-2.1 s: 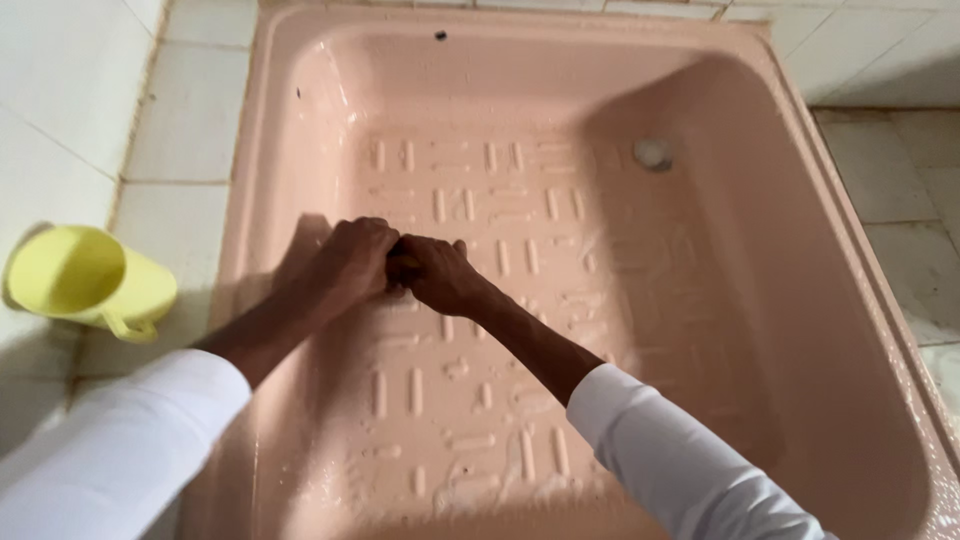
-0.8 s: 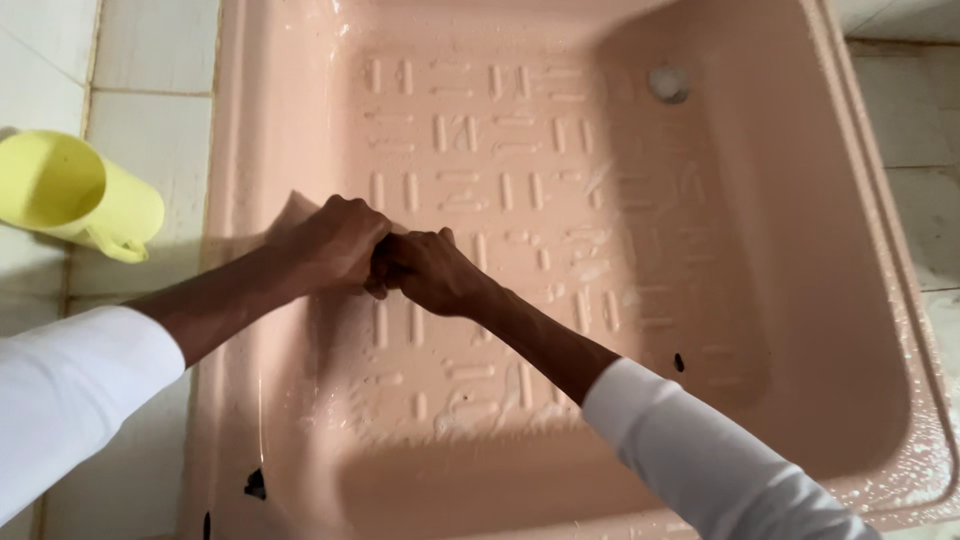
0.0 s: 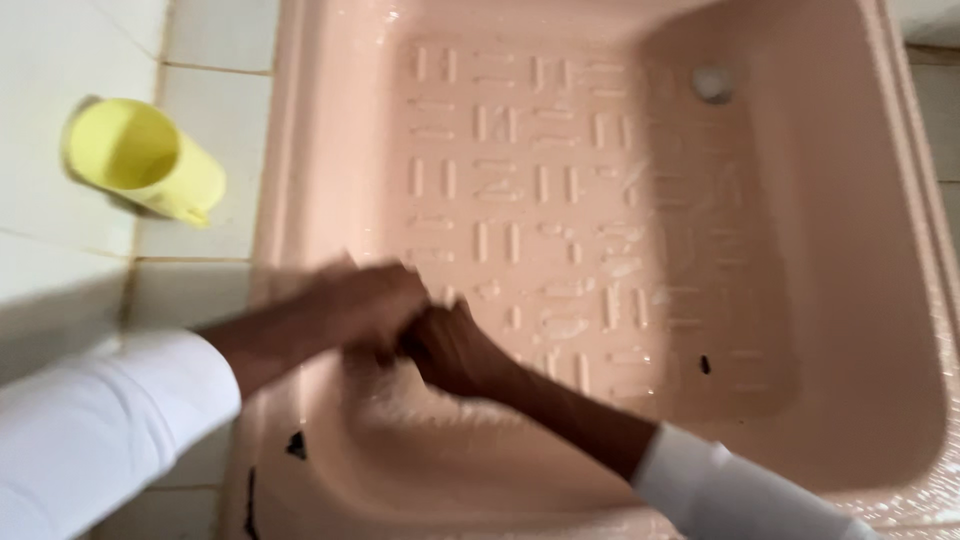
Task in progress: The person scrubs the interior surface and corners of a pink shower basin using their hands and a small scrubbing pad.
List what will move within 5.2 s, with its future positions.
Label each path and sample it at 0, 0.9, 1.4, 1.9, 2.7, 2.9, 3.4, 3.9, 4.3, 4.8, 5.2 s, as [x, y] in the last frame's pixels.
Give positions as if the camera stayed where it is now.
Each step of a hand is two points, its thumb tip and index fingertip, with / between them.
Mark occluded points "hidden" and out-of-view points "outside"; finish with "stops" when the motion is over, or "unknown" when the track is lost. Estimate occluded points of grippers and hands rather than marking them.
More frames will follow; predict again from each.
left hand: [394, 354]/[398, 341] [386, 344]/[380, 338] [346, 349]/[364, 341] [400, 271]/[425, 250] [382, 269]/[424, 236] [379, 269]/[423, 237] [391, 261]/[437, 231] [393, 270]/[425, 234] [401, 266]/[424, 244] [411, 257]/[429, 240] [406, 264]/[412, 255]
right hand: [417, 354]/[402, 354] [390, 353]/[389, 343] [356, 407]/[371, 407] [388, 416]/[397, 418] [389, 418]/[416, 405] [367, 421]/[378, 425] [386, 394]/[401, 397] [455, 350]/[453, 346] [434, 410]/[437, 399] [443, 414]/[445, 412] [382, 423]/[387, 425]

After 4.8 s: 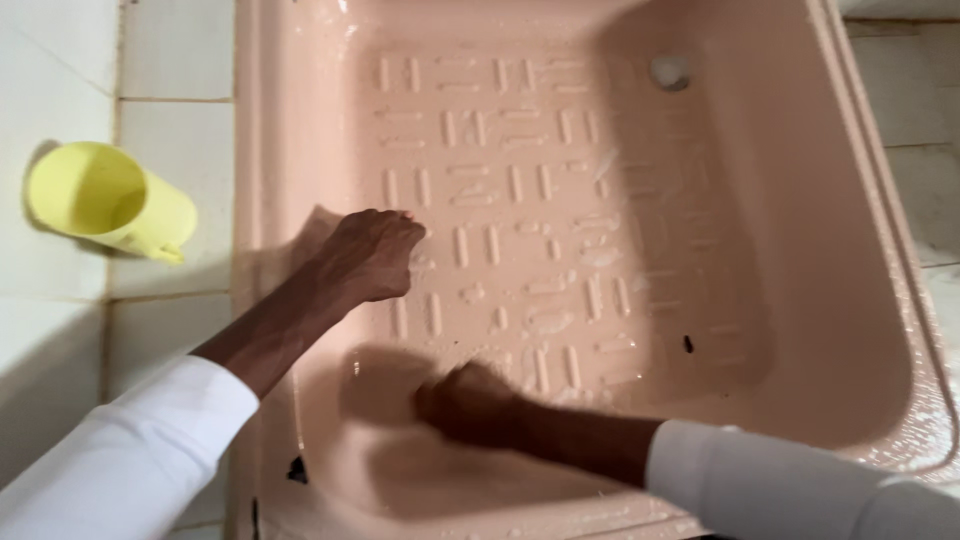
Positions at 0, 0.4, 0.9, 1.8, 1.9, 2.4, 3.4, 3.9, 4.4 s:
left hand: [394, 260]/[410, 241] [389, 267]/[394, 257] [396, 267]/[402, 251] [396, 271]/[417, 239] [393, 272]/[413, 242] [399, 268]/[420, 235] [369, 265]/[409, 242] [380, 253]/[409, 240] [397, 266]/[416, 230]
right hand: [440, 411]/[442, 408] [381, 426]/[386, 427] [382, 398]/[386, 404] [407, 359]/[411, 363] [385, 355]/[383, 360] [414, 336]/[418, 336] [406, 430]/[416, 437] [395, 397]/[405, 400] [436, 310]/[451, 320]

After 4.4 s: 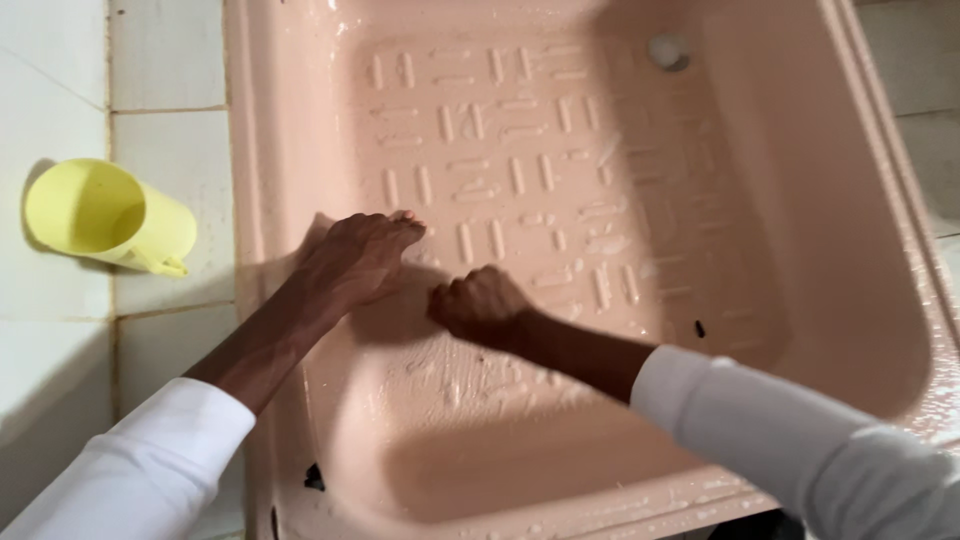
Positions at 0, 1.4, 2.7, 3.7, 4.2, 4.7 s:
left hand: [404, 265]/[422, 228] [405, 248]/[420, 222] [410, 219]/[413, 216] [371, 145]/[383, 121] [331, 134]/[342, 100] [331, 155]/[328, 98]
right hand: [443, 308]/[459, 318] [469, 230]/[477, 230] [456, 274]/[467, 285] [422, 214]/[429, 224] [401, 178]/[414, 188] [403, 198]/[419, 212]

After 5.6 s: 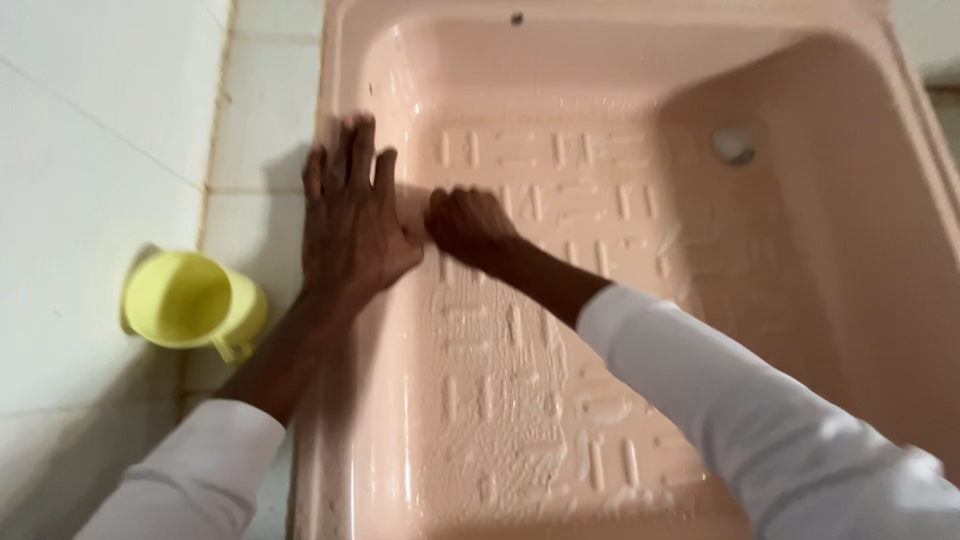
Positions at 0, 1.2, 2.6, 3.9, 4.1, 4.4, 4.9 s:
small yellow scrubbing pad: hidden [460, 101] [440, 118] [417, 118] [413, 118] [414, 114] [423, 129]
left hand: [426, 223]/[382, 150] [383, 220]/[371, 144] [394, 191]/[381, 96] [368, 116]/[371, 62] [373, 105]/[369, 58] [354, 120]/[354, 62] [362, 121]/[359, 56]
right hand: [434, 209]/[444, 210] [480, 124]/[463, 73] [454, 141]/[443, 99] [444, 132]/[436, 88] [428, 141]/[419, 112] [431, 136]/[422, 98] [422, 172]/[410, 139]

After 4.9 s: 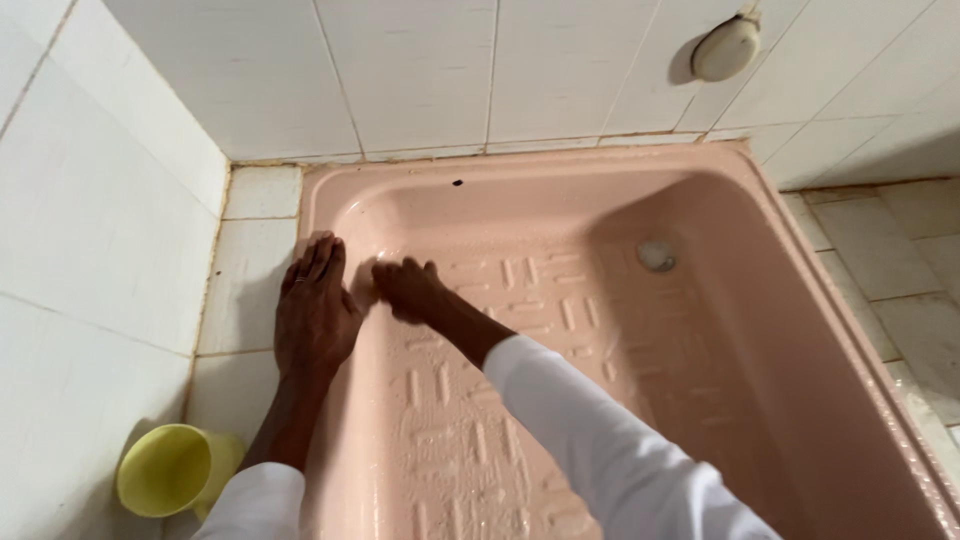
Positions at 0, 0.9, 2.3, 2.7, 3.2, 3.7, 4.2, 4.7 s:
small yellow scrubbing pad: [392, 270] [408, 291] [428, 319] [424, 283] [445, 252] [432, 247] [446, 242] [461, 257]
right hand: [395, 305]/[383, 280] [417, 304]/[411, 277] [431, 328]/[425, 299] [433, 293]/[429, 272] [448, 260]/[451, 243] [445, 262]/[433, 251] [448, 250]/[452, 231] [466, 266]/[468, 247]

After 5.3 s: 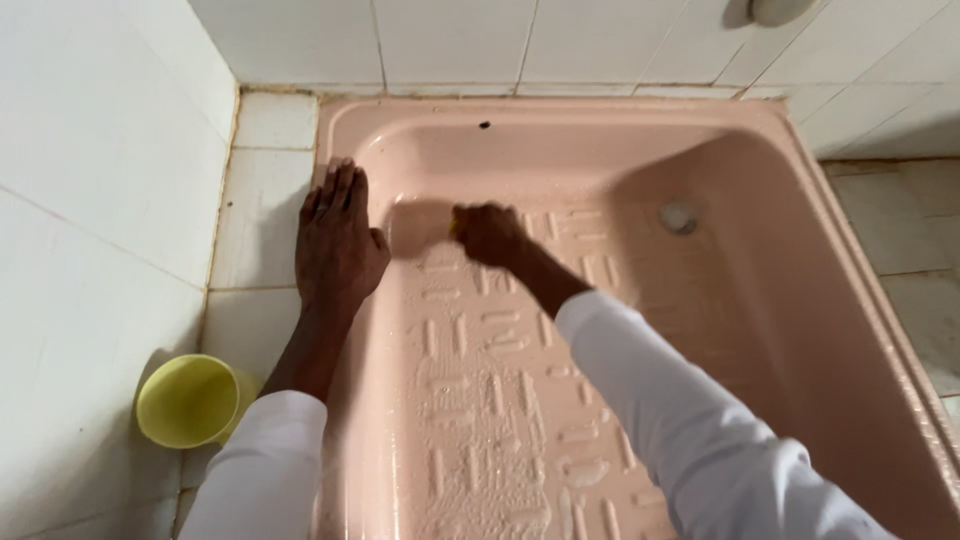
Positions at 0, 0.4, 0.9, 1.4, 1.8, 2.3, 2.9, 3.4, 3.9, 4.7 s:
small yellow scrubbing pad: [456, 226] [452, 230] [454, 247] [472, 244] [482, 257] [492, 260] [446, 308] [455, 320] [440, 324] [490, 323]
left hand: [366, 229]/[350, 168] [347, 237]/[333, 178] [341, 243]/[325, 184] [359, 231]/[345, 171] [368, 231]/[357, 173] [371, 233]/[358, 177] [349, 243]/[333, 186] [352, 246]/[334, 189] [362, 241]/[346, 183] [363, 240]/[347, 181]
right hand: [459, 238]/[462, 222] [451, 235]/[458, 224] [448, 249]/[462, 242] [470, 248]/[480, 237] [483, 264]/[490, 250] [495, 267]/[502, 258] [450, 316]/[456, 303] [459, 332]/[463, 322] [442, 330]/[448, 317] [491, 331]/[493, 320]

